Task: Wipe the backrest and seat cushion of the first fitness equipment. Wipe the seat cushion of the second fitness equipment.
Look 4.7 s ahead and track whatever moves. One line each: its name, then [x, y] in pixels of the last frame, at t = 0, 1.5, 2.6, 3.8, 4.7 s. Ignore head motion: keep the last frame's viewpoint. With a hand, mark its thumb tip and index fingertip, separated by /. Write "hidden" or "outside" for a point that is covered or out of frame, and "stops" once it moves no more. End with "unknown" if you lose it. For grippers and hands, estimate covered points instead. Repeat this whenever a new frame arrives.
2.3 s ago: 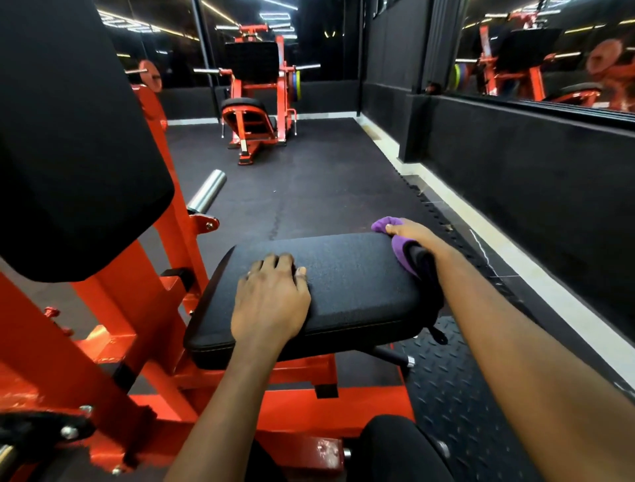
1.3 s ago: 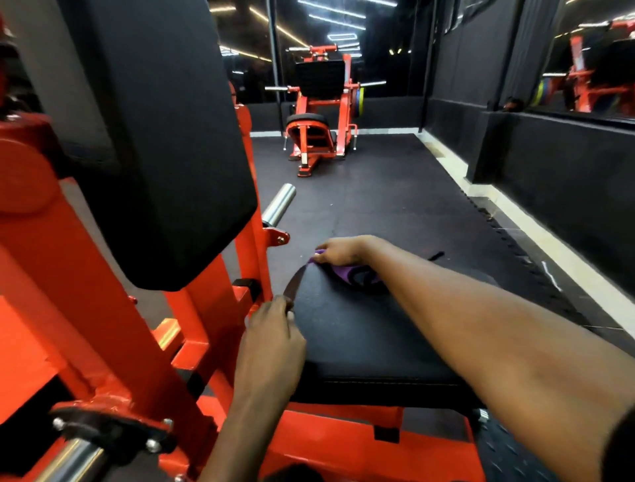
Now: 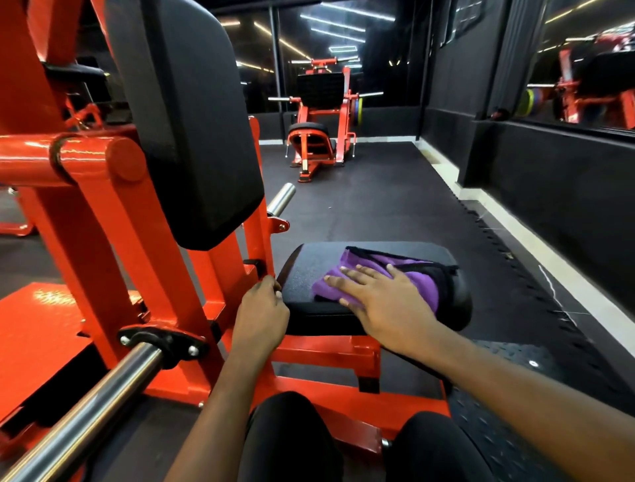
purple cloth with black trim: [389, 281] outside outside outside [394, 57]
left hand: [274, 295]/[278, 294] outside outside outside [384, 48]/[384, 46]
right hand: [346, 297]/[331, 275] outside outside outside [399, 52]/[400, 52]

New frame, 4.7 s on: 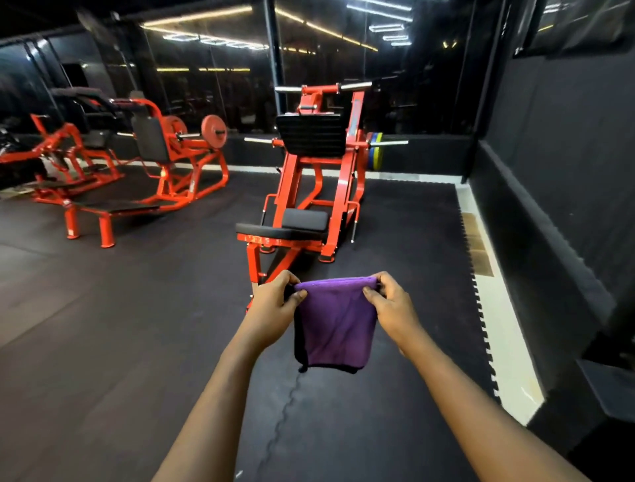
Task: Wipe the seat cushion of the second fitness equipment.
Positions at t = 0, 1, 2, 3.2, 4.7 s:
purple cloth with black trim: [335, 323] [308, 196] [280, 219] [272, 226] [276, 229]
left hand: [303, 286]/[300, 286] [299, 199]/[296, 197] [277, 217]/[272, 219] [275, 227]/[267, 223] [284, 225]/[281, 226]
right hand: [365, 284]/[365, 286] [313, 189]/[312, 186] [277, 216]/[273, 215] [296, 229]/[300, 232] [301, 226]/[300, 230]

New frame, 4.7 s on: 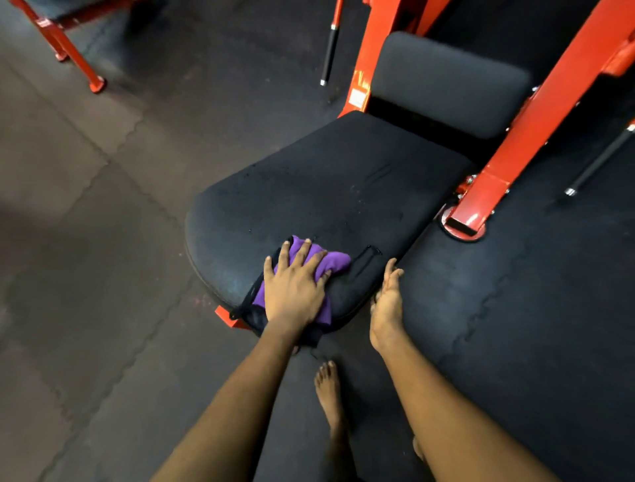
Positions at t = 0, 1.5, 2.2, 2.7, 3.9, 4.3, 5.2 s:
purple cloth with black trim: [296, 284] [204, 234] [207, 213] [222, 226] [264, 273] [277, 264] [328, 268]
left hand: [327, 270]/[320, 253] [214, 222]/[204, 209] [216, 201]/[214, 186] [245, 214]/[244, 198] [287, 273]/[290, 253] [309, 259]/[308, 238] [359, 260]/[357, 238]
right hand: [398, 268]/[391, 257] [350, 283]/[376, 283] [349, 282]/[375, 283] [345, 282]/[372, 283] [351, 288]/[370, 282] [404, 303]/[377, 288] [420, 292]/[379, 284]

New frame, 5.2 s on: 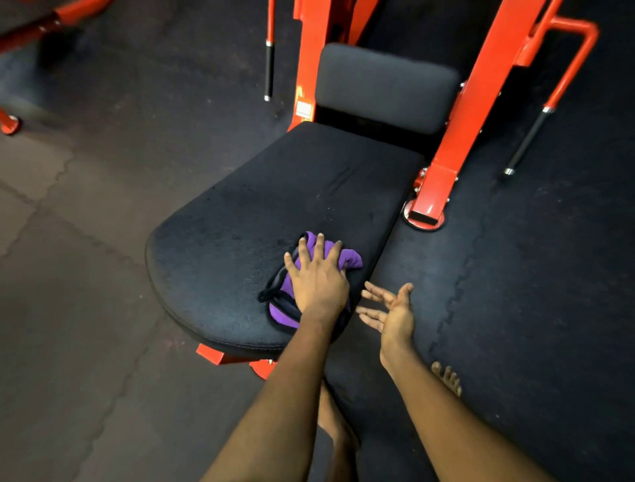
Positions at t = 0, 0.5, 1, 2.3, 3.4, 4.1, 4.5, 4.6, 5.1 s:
purple cloth with black trim: [312, 280] [304, 309] [277, 291] [223, 262] [293, 287] [289, 283] [280, 268] [276, 280] [291, 310]
left hand: [341, 266]/[335, 245] [253, 278]/[256, 266] [148, 268]/[140, 266] [130, 276]/[141, 263] [219, 349]/[200, 335] [231, 355]/[210, 341] [245, 342]/[200, 329] [267, 326]/[230, 294] [245, 315]/[229, 344]
right hand: [406, 286]/[365, 286] [312, 270]/[326, 256] [239, 274]/[245, 252] [208, 279]/[186, 256] [280, 314]/[244, 298] [280, 313]/[247, 280] [272, 264]/[243, 257] [282, 270]/[239, 259] [266, 258]/[258, 261]

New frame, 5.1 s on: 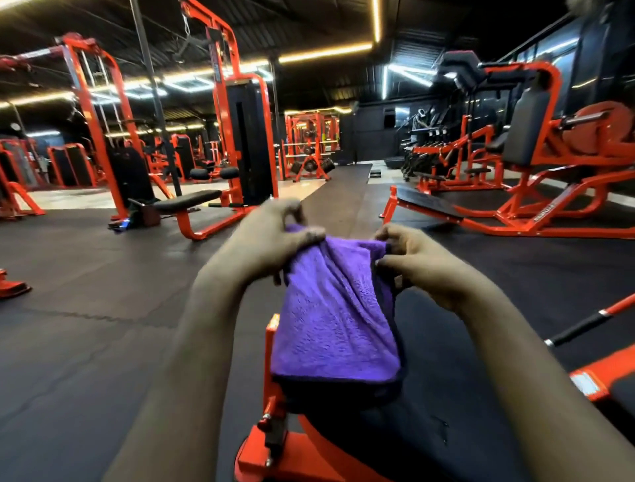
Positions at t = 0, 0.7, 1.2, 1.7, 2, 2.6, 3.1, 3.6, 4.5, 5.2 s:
purple cloth with black trim: [337, 313] [341, 350] [323, 351] [313, 302] [315, 322] [341, 271] [376, 276] [371, 279] [364, 303] [374, 342]
left hand: [325, 243]/[301, 242] [304, 289]/[299, 296] [266, 299]/[273, 305] [252, 320]/[263, 322] [256, 303]/[269, 305] [307, 268]/[308, 267] [305, 266]/[307, 262] [305, 268]/[306, 264] [304, 269]/[305, 265] [309, 271]/[307, 267]
right hand: [377, 273]/[371, 261] [346, 294]/[349, 293] [295, 351]/[301, 301] [291, 290]/[289, 269] [297, 305]/[294, 277] [334, 258]/[327, 252] [371, 263]/[361, 258] [364, 269]/[365, 257] [357, 294]/[357, 273] [378, 337]/[369, 309]

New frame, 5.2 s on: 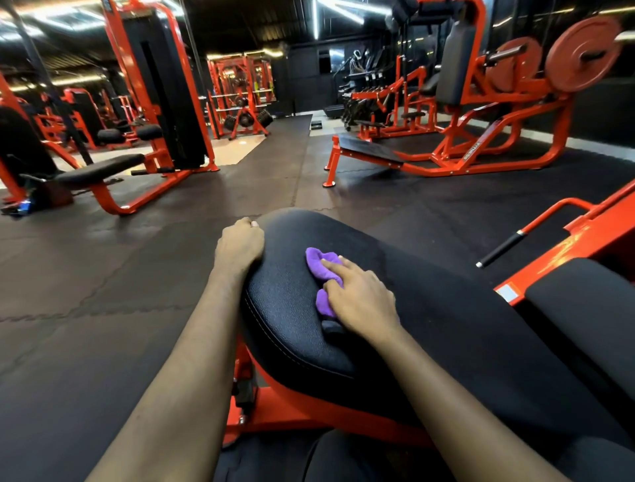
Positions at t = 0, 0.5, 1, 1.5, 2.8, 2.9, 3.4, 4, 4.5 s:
purple cloth with black trim: [331, 288] [364, 267] [353, 320] [349, 330] [435, 286] [437, 283] [418, 273] [451, 289] [415, 366]
left hand: [254, 227]/[252, 223] [275, 247]/[270, 233] [285, 255]/[285, 244] [278, 253]/[274, 246] [407, 269]/[414, 223] [422, 261]/[429, 234] [414, 206]/[427, 198] [404, 197]/[418, 194] [344, 281]/[345, 278]
right hand: [334, 282]/[322, 256] [362, 257]/[361, 241] [359, 312]/[350, 293] [353, 327]/[351, 298] [455, 256]/[455, 244] [457, 250]/[458, 237] [467, 222]/[456, 222] [488, 209]/[494, 219] [363, 336]/[384, 299]

